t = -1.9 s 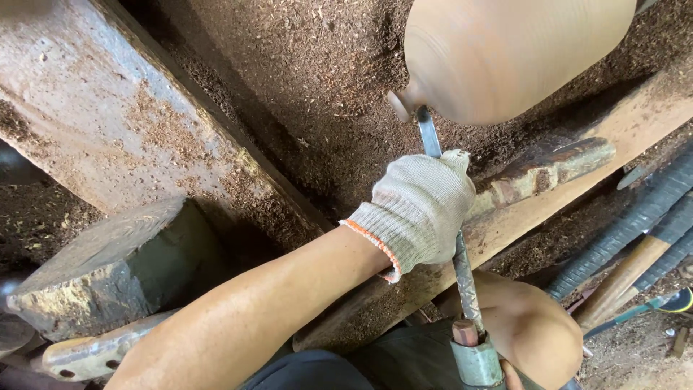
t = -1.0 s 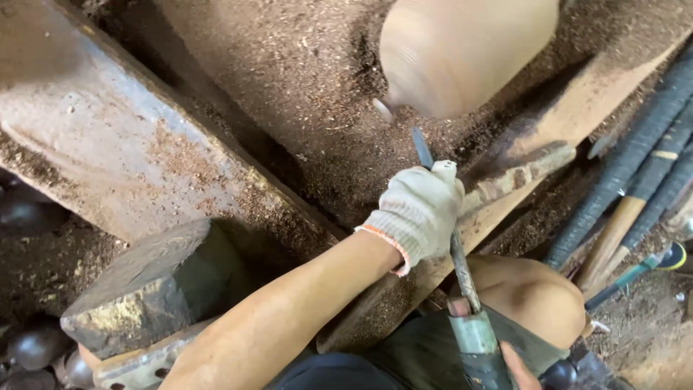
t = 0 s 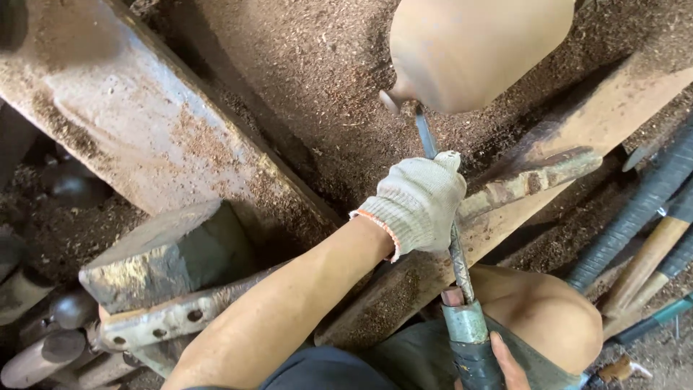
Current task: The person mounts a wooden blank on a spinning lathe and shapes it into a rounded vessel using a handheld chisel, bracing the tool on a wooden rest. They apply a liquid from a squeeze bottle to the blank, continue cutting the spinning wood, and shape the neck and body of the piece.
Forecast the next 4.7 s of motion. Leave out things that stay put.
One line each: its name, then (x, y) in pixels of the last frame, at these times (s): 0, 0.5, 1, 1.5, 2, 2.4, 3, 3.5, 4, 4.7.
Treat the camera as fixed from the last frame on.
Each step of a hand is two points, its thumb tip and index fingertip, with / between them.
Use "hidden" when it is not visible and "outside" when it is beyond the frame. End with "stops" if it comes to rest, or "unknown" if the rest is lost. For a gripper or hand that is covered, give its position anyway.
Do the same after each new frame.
long chisel with black-wrapped handle: (458, 263) (461, 257) (465, 256) (464, 261) (469, 266) (469, 268) (469, 266) (466, 256) stops
left hand: (436, 225)/(436, 207) (440, 227)/(440, 198) (445, 231)/(445, 184) (438, 228)/(440, 200) (438, 222)/(441, 199) (439, 225)/(446, 202) (443, 225)/(448, 209) (443, 223)/(444, 200) (444, 221)/(447, 198) (442, 223)/(446, 191)
right hand: (496, 335)/(467, 343) (479, 359)/(485, 331) (509, 327)/(482, 326) (503, 330)/(467, 345) (512, 345)/(477, 350) (506, 350)/(472, 357) (501, 342)/(473, 346) (502, 326)/(475, 337) (505, 316)/(479, 319) (507, 322)/(474, 328)

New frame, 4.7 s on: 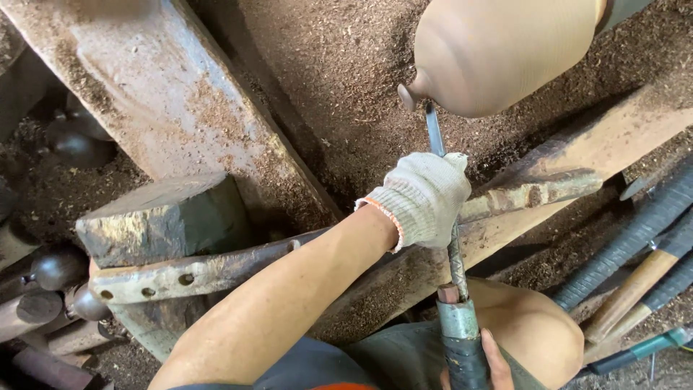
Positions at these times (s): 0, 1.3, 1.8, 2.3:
long chisel with black-wrapped handle: (456, 260) (462, 278) (464, 269) (464, 265)
right hand: (489, 336)/(456, 339) (495, 372)/(459, 370) (500, 352)/(464, 356) (498, 345)/(468, 345)

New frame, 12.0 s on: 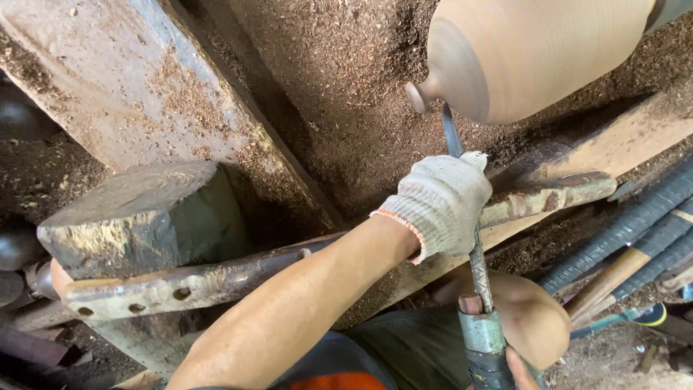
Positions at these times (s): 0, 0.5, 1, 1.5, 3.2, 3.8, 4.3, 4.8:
long chisel with black-wrapped handle: (479, 269) (488, 265) (477, 249) (475, 244) (490, 264) (489, 246) stops
notched wooden tool rest bar with holes: (344, 241) (344, 241) (344, 241) (344, 241) (344, 241) (348, 191) (398, 226) (399, 237)
left hand: (456, 227)/(458, 200) (464, 231)/(463, 206) (469, 226)/(473, 186) (469, 228)/(473, 185) (471, 229)/(474, 202) (301, 228)/(285, 193) (479, 219)/(519, 183) (476, 216)/(480, 194)

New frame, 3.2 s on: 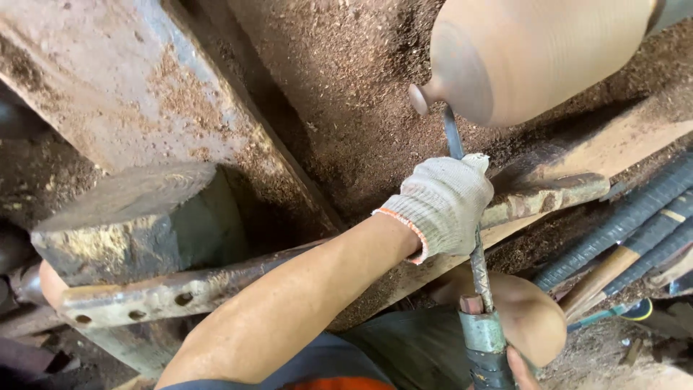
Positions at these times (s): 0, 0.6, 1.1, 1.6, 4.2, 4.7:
long chisel with black-wrapped handle: (479, 269) (479, 253) (479, 247) (482, 250) (496, 240) (495, 233)
notched wooden tool rest bar with holes: (341, 244) (340, 199) (389, 232) (389, 243) stops
left hand: (459, 235)/(462, 208) (293, 235)/(278, 200) (467, 225)/(503, 190) (465, 223)/(469, 201) (470, 221)/(472, 202) (473, 211)/(473, 195)

